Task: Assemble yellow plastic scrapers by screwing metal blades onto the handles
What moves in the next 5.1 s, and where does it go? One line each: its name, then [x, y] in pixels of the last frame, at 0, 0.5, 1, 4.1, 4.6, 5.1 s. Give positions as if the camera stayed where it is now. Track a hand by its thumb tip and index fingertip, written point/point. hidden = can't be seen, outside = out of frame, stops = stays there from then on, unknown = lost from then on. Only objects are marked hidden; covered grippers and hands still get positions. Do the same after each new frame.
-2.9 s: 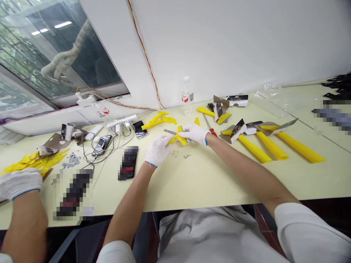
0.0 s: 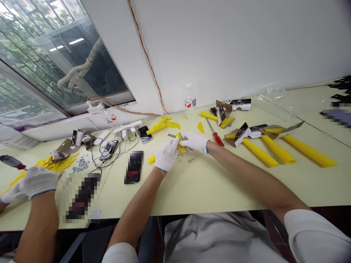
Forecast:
yellow plastic scraper: [177, 145] [174, 144] [158, 139] [163, 144] [159, 143] [160, 143]
red-handled screwdriver: [215, 134] [215, 134] [215, 134] hidden [199, 148] [198, 150]
right hand: [175, 145]/[176, 143] [175, 140]/[181, 144] [184, 157]/[182, 157] unknown

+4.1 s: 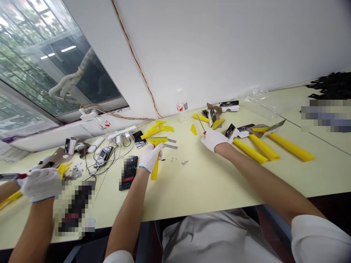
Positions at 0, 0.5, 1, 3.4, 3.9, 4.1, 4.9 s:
left hand: [169, 144]/[165, 146] [161, 144]/[159, 147] [160, 145]/[159, 150] unknown

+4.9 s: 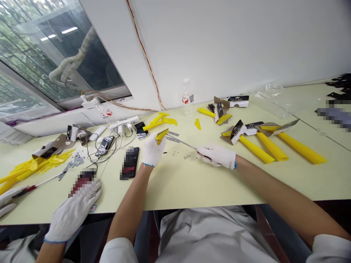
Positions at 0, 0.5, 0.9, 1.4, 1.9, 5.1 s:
left hand: [165, 136]/[165, 132] [163, 136]/[163, 137] [162, 137]/[162, 137] [163, 138]/[162, 139] [163, 137]/[162, 136] [167, 137]/[165, 135]
right hand: [194, 148]/[197, 159] [196, 149]/[201, 150] [194, 148]/[199, 155] [197, 149]/[203, 150] [195, 147]/[203, 155] [194, 150]/[203, 159]

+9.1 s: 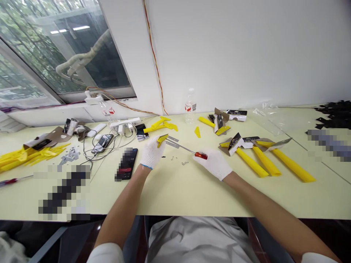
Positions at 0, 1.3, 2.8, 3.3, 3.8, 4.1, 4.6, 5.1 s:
red-handled screwdriver: [195, 153] [198, 154] [198, 155] [197, 157] [194, 158] [198, 149] [204, 145] [214, 140]
right hand: [194, 157]/[200, 160] [193, 155]/[198, 161] [194, 157]/[201, 165] [191, 157]/[195, 167] [194, 155]/[197, 166] [200, 148]/[201, 158] [209, 147]/[210, 147] [215, 145]/[213, 142]

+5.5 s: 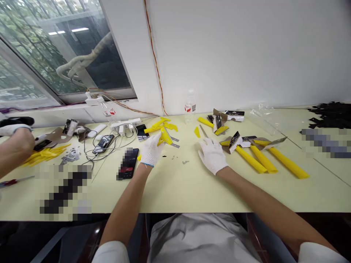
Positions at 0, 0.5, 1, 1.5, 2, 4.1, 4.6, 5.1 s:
left hand: [162, 143]/[162, 134] [165, 140]/[162, 138] [164, 140]/[165, 143] [165, 140]/[164, 143] [164, 139]/[163, 142] unknown
right hand: [201, 151]/[200, 143] [193, 148]/[194, 147] [194, 148]/[194, 148] [188, 156]/[187, 158] [174, 156]/[176, 156] [172, 165]/[171, 164] [172, 165]/[172, 164] [174, 156]/[174, 158]

